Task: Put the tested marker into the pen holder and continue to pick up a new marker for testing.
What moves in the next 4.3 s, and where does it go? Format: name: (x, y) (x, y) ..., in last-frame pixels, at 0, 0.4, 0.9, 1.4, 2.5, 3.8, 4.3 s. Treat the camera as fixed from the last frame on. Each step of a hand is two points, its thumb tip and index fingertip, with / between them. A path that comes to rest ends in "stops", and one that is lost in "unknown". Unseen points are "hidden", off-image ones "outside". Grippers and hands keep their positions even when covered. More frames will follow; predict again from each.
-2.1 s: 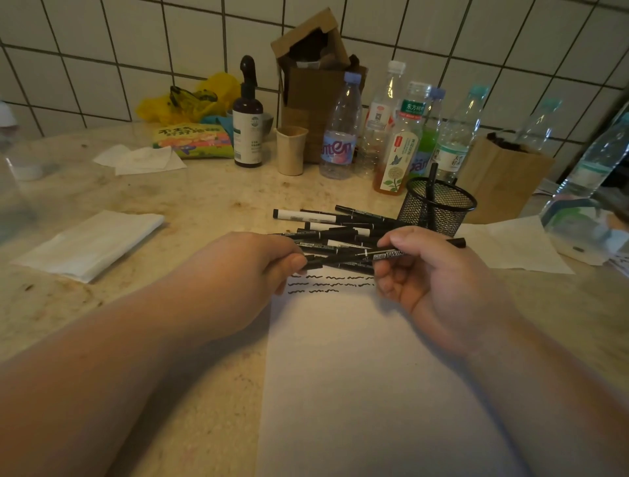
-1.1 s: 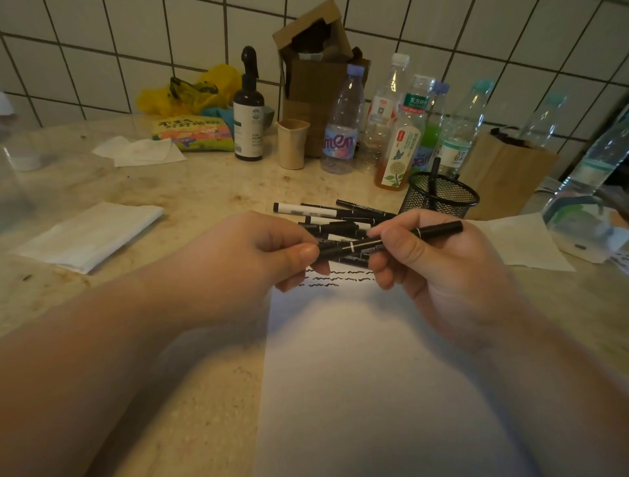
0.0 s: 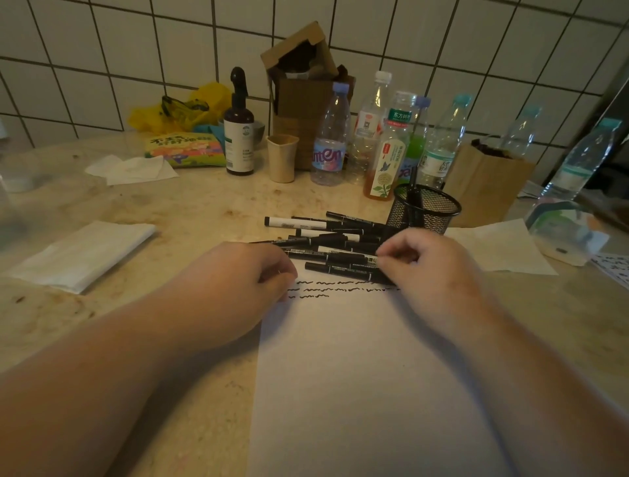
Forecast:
black marker: (354, 273) (356, 278) (394, 244) (366, 264) (388, 272) (380, 258) (360, 260)
left hand: (294, 269)/(300, 274) (293, 267)/(297, 279) (306, 269)/(315, 274) (328, 278)/(338, 263) (295, 264)/(293, 276) (300, 273)/(304, 270) (303, 262)/(308, 283)
right hand: (378, 258)/(373, 253) (371, 287)/(369, 277) (385, 247)/(384, 262) (368, 244)/(337, 259) (373, 264)/(362, 275) (378, 241)/(362, 249) (367, 245)/(353, 257)

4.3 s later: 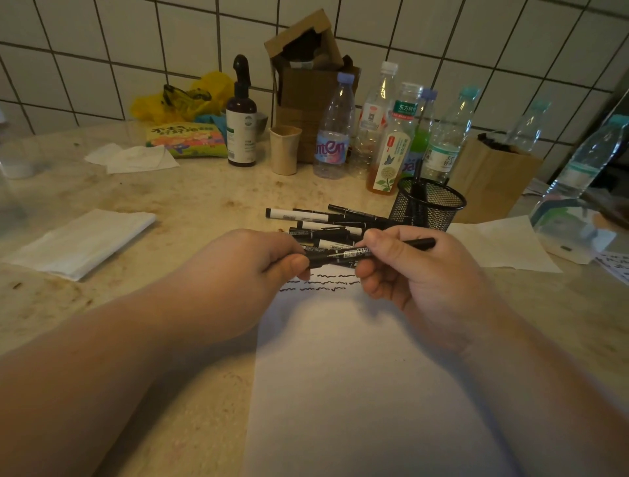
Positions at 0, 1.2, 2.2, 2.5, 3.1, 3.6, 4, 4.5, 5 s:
black marker: (362, 252) (493, 183) hidden hidden hidden hidden hidden hidden hidden
black marker: (360, 263) (360, 263) (375, 271) (389, 244) (380, 254) (440, 253) (418, 256) (411, 261) (420, 258)
left hand: (303, 253)/(308, 275) (307, 234)/(311, 245) (306, 253)/(310, 263) (323, 267)/(326, 271) (333, 285)/(333, 274) (293, 283)/(293, 301) (302, 266)/(302, 271) stops
right hand: (370, 237)/(355, 248) (487, 183)/(483, 167) (375, 274)/(362, 263) (361, 256)/(362, 253) (363, 229)/(345, 258) (403, 242)/(388, 254) (388, 254)/(378, 263) (384, 261)/(379, 270) (394, 254)/(384, 262)

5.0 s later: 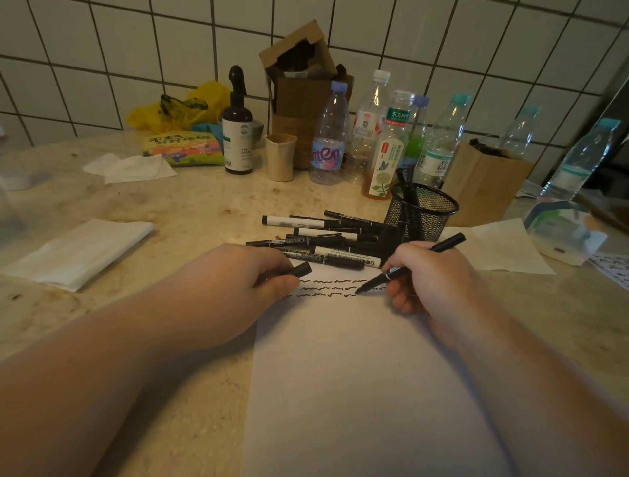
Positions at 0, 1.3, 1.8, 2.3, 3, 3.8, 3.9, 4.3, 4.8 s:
black marker: (410, 265) (360, 282) (478, 198) (419, 197) hidden hidden hidden hidden hidden
white whiteboard marker: (352, 257) (352, 257) (352, 257) (352, 257) (367, 252) (365, 257) (366, 257) (385, 281) (410, 264)
left hand: (298, 273)/(297, 277) (306, 297)/(312, 310) (311, 274)/(317, 258) (308, 275)/(314, 263) (310, 278)/(317, 273) (338, 264)/(329, 266) (333, 276)/(315, 283) (338, 315)/(301, 348) (300, 273)/(293, 286)
right hand: (388, 260)/(379, 268) (349, 282)/(339, 281) (477, 194)/(460, 186) (420, 222)/(442, 181) (376, 258)/(373, 257) (349, 245)/(346, 268) (347, 246)/(356, 270) (372, 279)/(383, 289) (392, 253)/(388, 271)

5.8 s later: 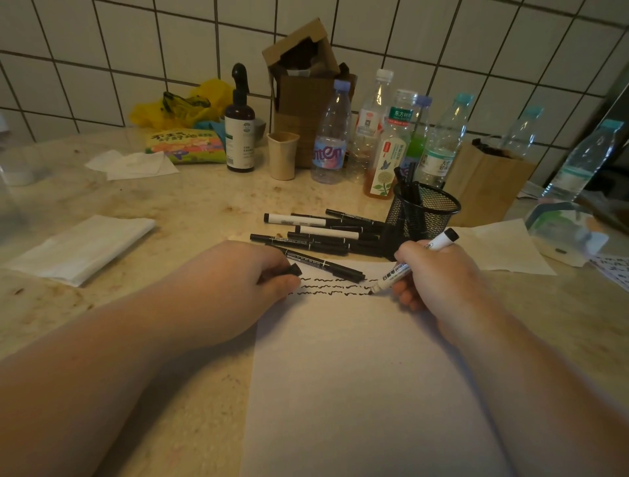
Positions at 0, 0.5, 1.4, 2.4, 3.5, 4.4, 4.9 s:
white whiteboard marker: (413, 263) (403, 255) (362, 267) (448, 199) (432, 204) stops
black marker: (318, 264) (318, 264) (318, 264) (318, 264) (311, 258) (372, 258) (392, 274)
left hand: (300, 272)/(295, 276) (306, 279)/(304, 274) (309, 265)/(299, 299) (319, 273)/(319, 275) (314, 281)/(315, 285) (334, 285)/(342, 276) (336, 311)/(318, 340)
right hand: (397, 254)/(392, 267) (383, 234)/(382, 256) (366, 257)/(353, 263) (446, 197)/(440, 185) (340, 284)/(326, 280) (356, 261)/(333, 256) (369, 286)/(351, 286)

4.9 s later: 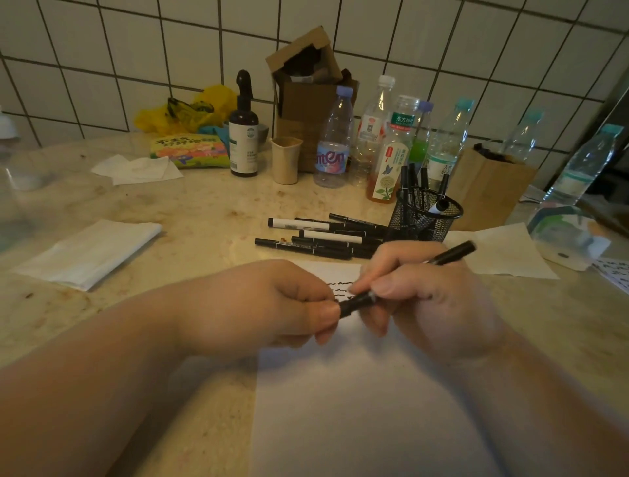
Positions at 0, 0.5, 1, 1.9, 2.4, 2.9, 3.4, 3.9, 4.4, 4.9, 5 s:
black marker: (401, 280) (429, 257) (427, 260) (429, 250) (392, 260) (358, 270) (354, 288) (388, 249) (462, 210) (450, 204) (451, 203)
left hand: (342, 316)/(325, 344) (312, 290)/(327, 282) (320, 299)/(320, 284) (322, 292)/(317, 288) (317, 284)/(316, 283) (311, 277)/(311, 281) (314, 289)/(317, 303) (318, 264)/(322, 240) (312, 257)/(314, 246) (309, 255)/(313, 245) (308, 254)/(311, 246)
right hand: (375, 291)/(356, 291) (405, 256)/(396, 266) (404, 261)/(398, 270) (401, 241)/(397, 254) (383, 249)/(365, 257) (385, 245)/(347, 260) (375, 268)/(347, 282) (391, 242)/(367, 246) (471, 200)/(463, 203) (471, 200)/(457, 183) (472, 199)/(459, 184)

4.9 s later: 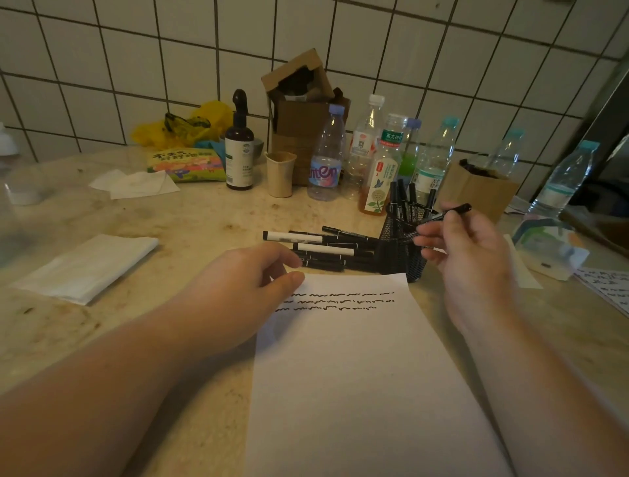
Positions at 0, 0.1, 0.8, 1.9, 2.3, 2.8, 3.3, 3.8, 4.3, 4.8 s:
black marker: hidden hidden hidden (398, 227) (383, 287) (448, 266) (433, 280) (433, 280) (440, 278) (397, 278)
left hand: (303, 269)/(306, 259) (301, 268)/(304, 259) (299, 285)/(304, 294) (302, 289)/(308, 295) (338, 314)/(344, 300) (308, 261)/(310, 300) (298, 282)/(302, 289) (303, 284)/(305, 284) (304, 281)/(305, 286) (307, 291)/(314, 286)
right hand: (455, 215)/(442, 200) (456, 214)/(443, 201) (359, 237)/(352, 233) (391, 227)/(387, 242) (354, 296)/(343, 289) (427, 250)/(409, 263) (409, 281)/(400, 288) (409, 283)/(400, 290) (417, 277)/(407, 284) (403, 259)/(368, 270)

